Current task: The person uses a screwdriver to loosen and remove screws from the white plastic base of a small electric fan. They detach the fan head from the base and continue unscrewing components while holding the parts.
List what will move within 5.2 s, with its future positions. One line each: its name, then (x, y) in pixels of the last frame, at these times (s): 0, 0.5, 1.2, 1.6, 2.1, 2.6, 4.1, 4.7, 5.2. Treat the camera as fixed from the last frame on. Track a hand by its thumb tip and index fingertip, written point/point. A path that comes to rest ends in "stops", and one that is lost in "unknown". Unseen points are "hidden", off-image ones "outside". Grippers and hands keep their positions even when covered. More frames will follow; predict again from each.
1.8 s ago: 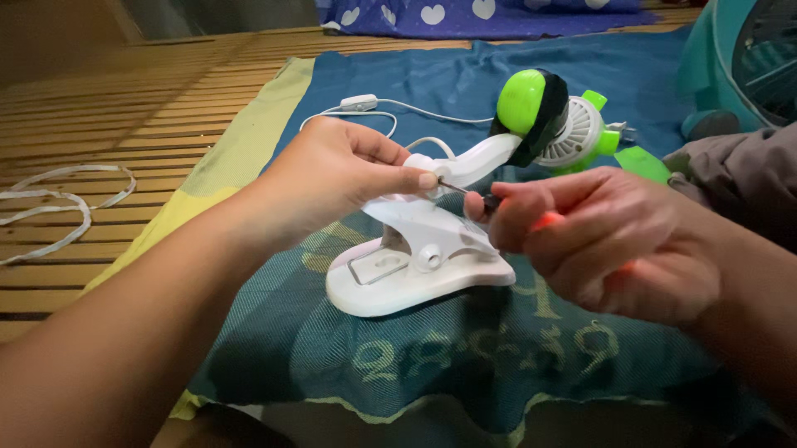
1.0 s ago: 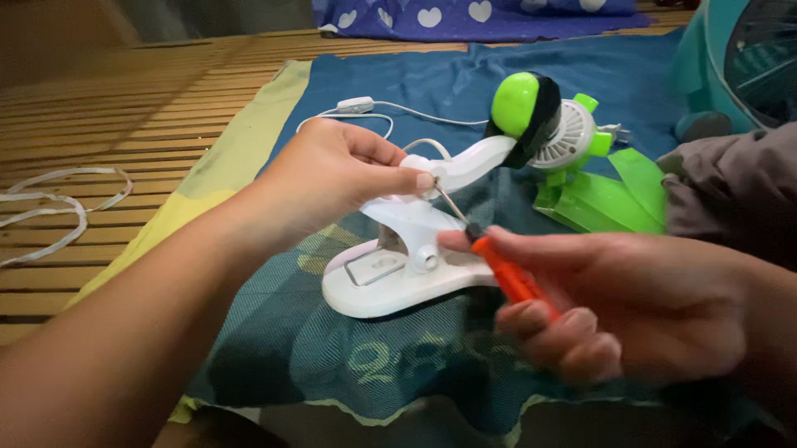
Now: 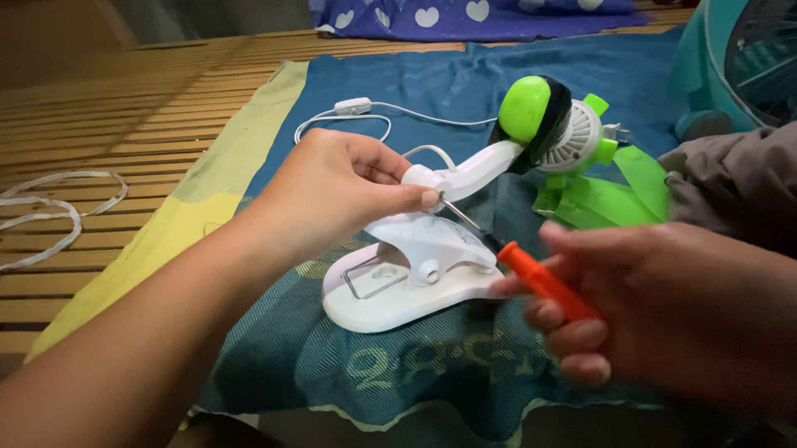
orange-handled screwdriver: (517, 259) (506, 262) (520, 260) (508, 270) (519, 268) (520, 266) (498, 264) (510, 272) (508, 272)
left hand: (431, 201)/(414, 189) (432, 202)/(418, 190) (432, 203)/(418, 191) (432, 206)/(418, 192) (435, 208)/(420, 190) (438, 216)/(420, 194) (433, 205)/(426, 187) (432, 214)/(423, 192) (439, 213)/(430, 184)
right hand: (539, 240)/(523, 289) (528, 251)/(506, 265) (530, 239)/(509, 270) (535, 257)/(496, 290) (506, 253)/(499, 288) (521, 237)/(507, 262) (498, 236)/(478, 257) (501, 241)/(458, 262) (504, 232)/(480, 267)

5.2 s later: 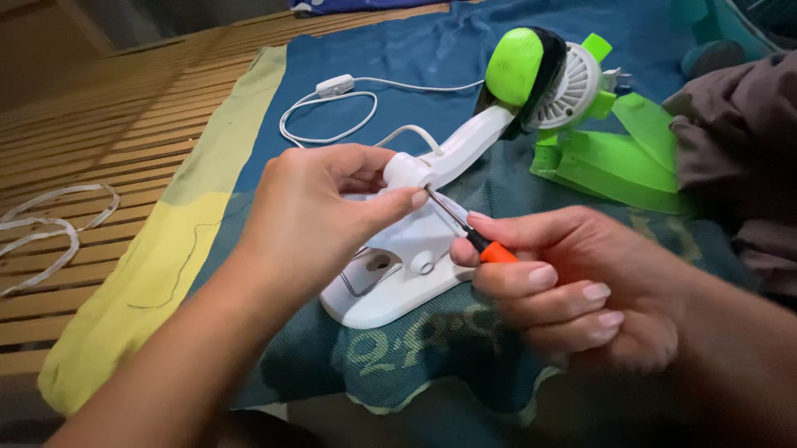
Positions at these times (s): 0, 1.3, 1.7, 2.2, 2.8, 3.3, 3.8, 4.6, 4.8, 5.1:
orange-handled screwdriver: (496, 254) (523, 228) (511, 244) (509, 258) (506, 252) (504, 254) (498, 257) (506, 254) (500, 258) (500, 248)
right hand: (488, 211)/(464, 253) (515, 195)/(465, 221) (526, 221)/(468, 233) (530, 237)/(472, 261) (523, 223)/(464, 252) (522, 230)/(464, 253) (506, 225)/(469, 259) (479, 209)/(463, 272) (501, 233)/(491, 253) (497, 216)/(486, 250)

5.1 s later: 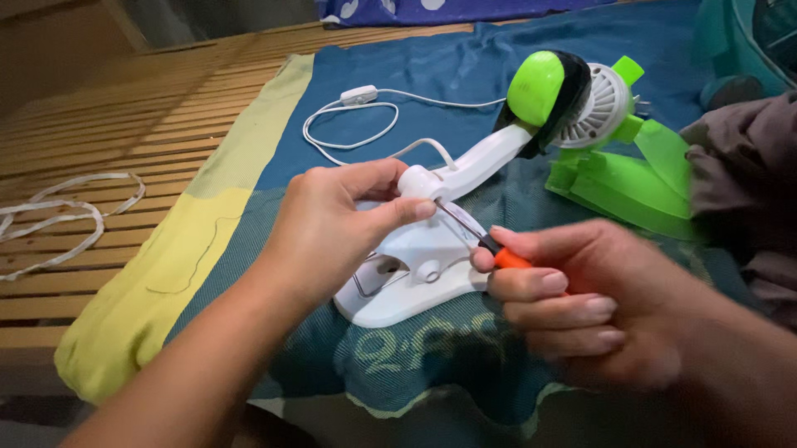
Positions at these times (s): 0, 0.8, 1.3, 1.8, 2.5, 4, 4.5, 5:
orange-handled screwdriver: (508, 259) (505, 249) (493, 274) (476, 273) (493, 276) (491, 273) (510, 264) (517, 247)
right hand: (507, 228)/(495, 260) (505, 229)/(493, 231) (479, 241)/(460, 286) (487, 248)/(444, 265) (514, 253)/(479, 290) (497, 245)/(470, 268) (484, 243)/(480, 290) (500, 246)/(485, 283)

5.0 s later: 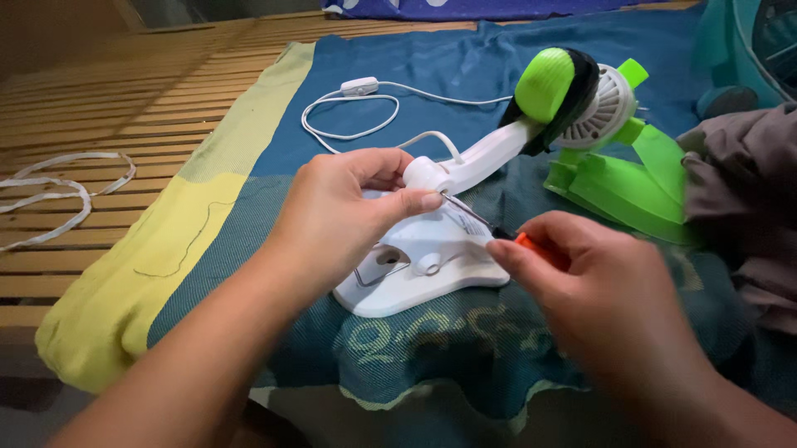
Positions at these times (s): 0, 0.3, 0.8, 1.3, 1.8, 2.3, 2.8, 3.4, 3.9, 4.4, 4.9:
orange-handled screwdriver: (523, 243) (505, 272) (518, 265) (521, 237) (507, 227) (522, 256) (528, 228) (527, 240) (526, 252) (524, 260) (531, 246)
left hand: (431, 205)/(427, 188) (434, 206)/(429, 188) (430, 202)/(428, 183) (434, 196)/(431, 172) stops
right hand: (507, 242)/(489, 278) (505, 248)/(482, 280) (503, 236)/(496, 271) (522, 237)/(498, 267) (507, 222)/(482, 240) (508, 233)/(498, 271) (512, 243)/(532, 260) (538, 211)/(525, 238) (520, 215)/(504, 262) (514, 220)/(472, 263) (523, 231)/(493, 258)

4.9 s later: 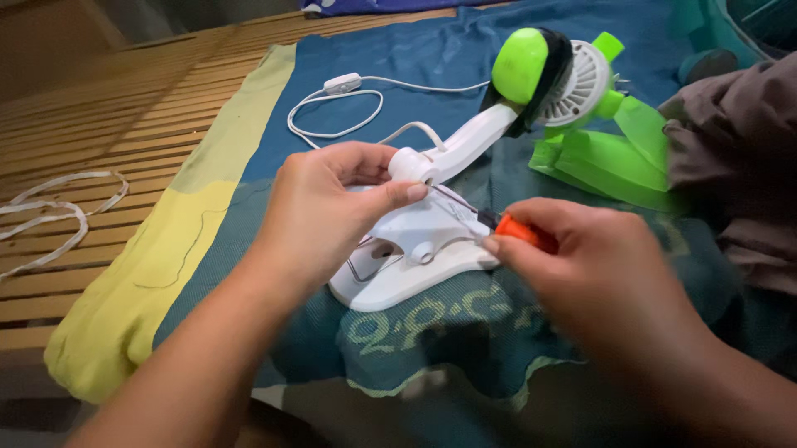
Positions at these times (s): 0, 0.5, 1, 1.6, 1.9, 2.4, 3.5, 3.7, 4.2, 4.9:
orange-handled screwdriver: (513, 230) (490, 254) (501, 247) (523, 265) (506, 262) (494, 261) (489, 261) (488, 249) (505, 237) (497, 249)
left hand: (418, 192)/(409, 165) (420, 190)/(409, 165) (419, 191)/(407, 164) (416, 190)/(403, 164) (417, 188)/(407, 165) (414, 189)/(404, 167) (417, 189)/(410, 166) (418, 191)/(409, 166) (420, 189)/(414, 164) (416, 192)/(395, 154)
right hand: (504, 216)/(476, 246) (486, 225)/(467, 264) (509, 231)/(481, 267) (493, 235)/(490, 273) (496, 239)/(481, 292) (486, 232)/(483, 286) (483, 236)/(469, 289) (506, 223)/(480, 260) (484, 222)/(494, 258) (503, 230)/(480, 280)

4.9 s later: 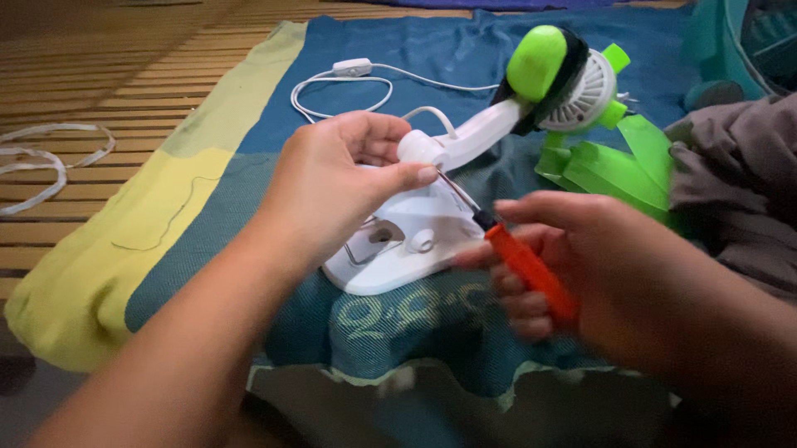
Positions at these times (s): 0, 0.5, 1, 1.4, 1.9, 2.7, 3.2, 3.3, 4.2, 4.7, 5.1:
orange-handled screwdriver: (504, 243) (497, 216) (498, 227) (495, 244) (494, 198) (513, 201) (507, 226) (513, 237) (511, 190) (519, 222) (510, 249)
left hand: (429, 175)/(410, 135) (431, 176)/(416, 146) (429, 178)/(419, 151) (429, 176)/(419, 146) (430, 172)/(420, 148) (427, 173)/(417, 148) (431, 179)/(420, 151) (431, 177)/(418, 150) stops
right hand: (513, 223)/(484, 273) (498, 224)/(496, 257) (511, 217)/(484, 252) (501, 223)/(467, 265) (528, 200)/(492, 241) (512, 206)/(480, 244) (511, 199)/(489, 238) (524, 188)/(496, 230) (512, 201)/(508, 230) (515, 197)/(513, 204) (517, 224)/(505, 255)

